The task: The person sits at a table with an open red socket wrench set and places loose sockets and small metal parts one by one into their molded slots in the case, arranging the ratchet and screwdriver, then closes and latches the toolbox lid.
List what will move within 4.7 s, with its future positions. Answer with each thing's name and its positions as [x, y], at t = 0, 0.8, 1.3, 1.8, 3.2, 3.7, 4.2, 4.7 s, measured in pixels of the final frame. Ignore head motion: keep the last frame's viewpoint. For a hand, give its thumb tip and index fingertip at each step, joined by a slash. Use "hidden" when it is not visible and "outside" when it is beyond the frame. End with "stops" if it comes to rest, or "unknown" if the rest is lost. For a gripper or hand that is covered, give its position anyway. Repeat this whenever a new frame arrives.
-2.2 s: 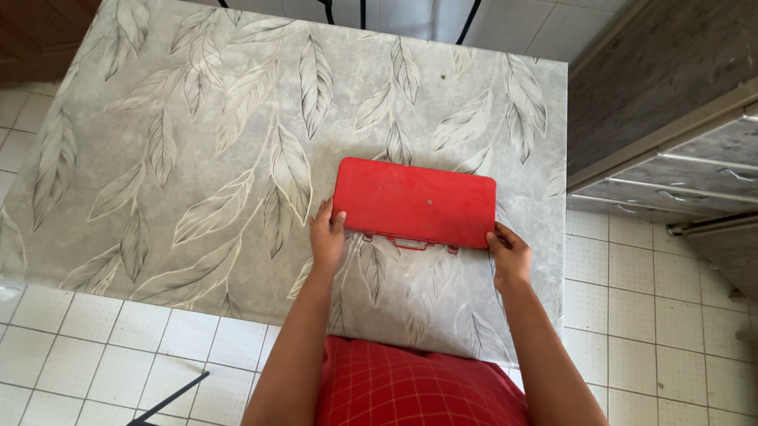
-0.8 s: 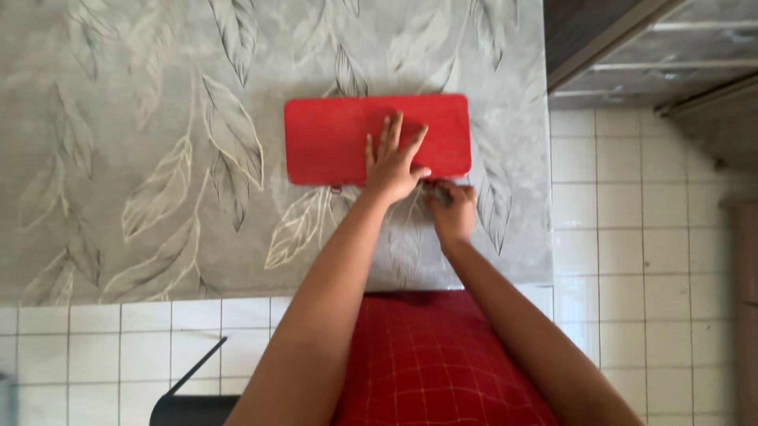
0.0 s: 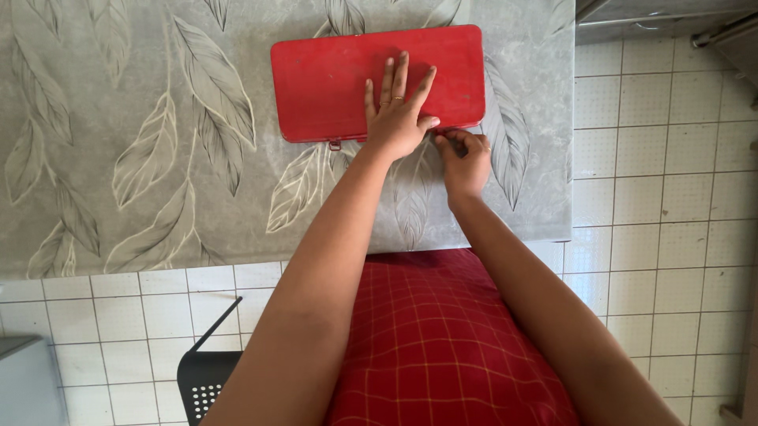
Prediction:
left hand: [435, 123]/[432, 67] [435, 121]/[433, 69] [436, 120]/[433, 67] [436, 121]/[433, 70] [436, 122]/[435, 71] [435, 122]/[434, 70] [433, 118]/[434, 67] [362, 104]/[352, 64]

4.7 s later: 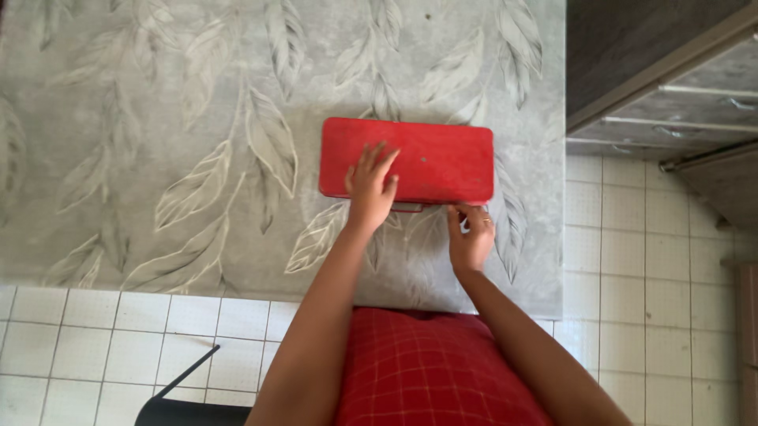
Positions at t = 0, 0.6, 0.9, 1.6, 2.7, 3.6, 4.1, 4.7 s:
left hand: [397, 177]/[396, 148] [338, 215]/[329, 197] [350, 218]/[345, 202] [351, 214]/[350, 203] [350, 201]/[347, 201] [349, 203]/[348, 206] [392, 213]/[392, 209] [395, 211]/[394, 201]
right hand: [450, 209]/[457, 212] [369, 236]/[372, 231] [360, 225]/[363, 209] [361, 227]/[356, 206] [360, 234]/[356, 204] [372, 239]/[366, 214] [413, 223]/[411, 211] [422, 199]/[421, 200]

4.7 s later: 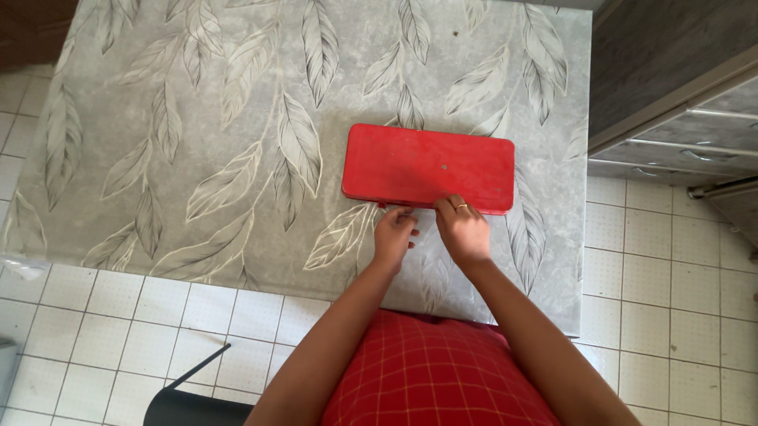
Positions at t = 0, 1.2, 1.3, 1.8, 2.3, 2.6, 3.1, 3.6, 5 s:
left hand: [413, 220]/[412, 211] [413, 220]/[412, 213] [412, 221]/[411, 213] [402, 220]/[399, 212] [347, 189]/[339, 182] [351, 183]/[343, 188] [349, 178]/[350, 183] [350, 158]/[341, 158] [337, 148]/[346, 158]
right hand: [440, 208]/[440, 209] [440, 208]/[438, 196] [440, 207]/[439, 195] [442, 210]/[446, 193] [505, 206]/[519, 199] [512, 201]/[506, 202] [516, 197]/[513, 201] [522, 181]/[525, 165] [508, 196]/[518, 173]

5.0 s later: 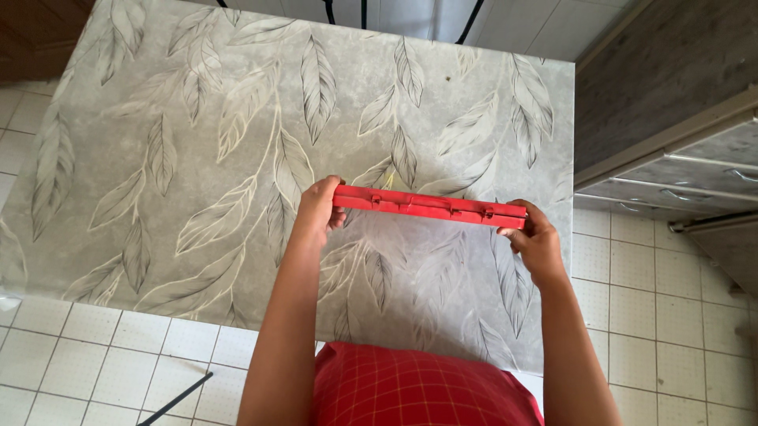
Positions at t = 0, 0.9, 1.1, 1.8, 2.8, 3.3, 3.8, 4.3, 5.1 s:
red metal socket set case: [429, 206] [426, 216] [427, 218] [410, 230] [421, 178] [419, 176] [423, 164] [444, 203] [434, 198]
left hand: [335, 178]/[344, 188] [334, 189]/[345, 195] [334, 198]/[344, 195] [329, 235]/[328, 221] [344, 184]/[342, 177] [342, 183]/[345, 182] [376, 176]/[340, 157] [464, 246]/[448, 208] [475, 273]/[459, 233]
right hand: [496, 228]/[505, 207] [496, 243]/[507, 213] [497, 254]/[508, 220] [484, 279]/[492, 236] [490, 219]/[506, 190] [484, 217]/[497, 190] [477, 211]/[485, 180] [460, 247]/[473, 217] [477, 283]/[491, 243]

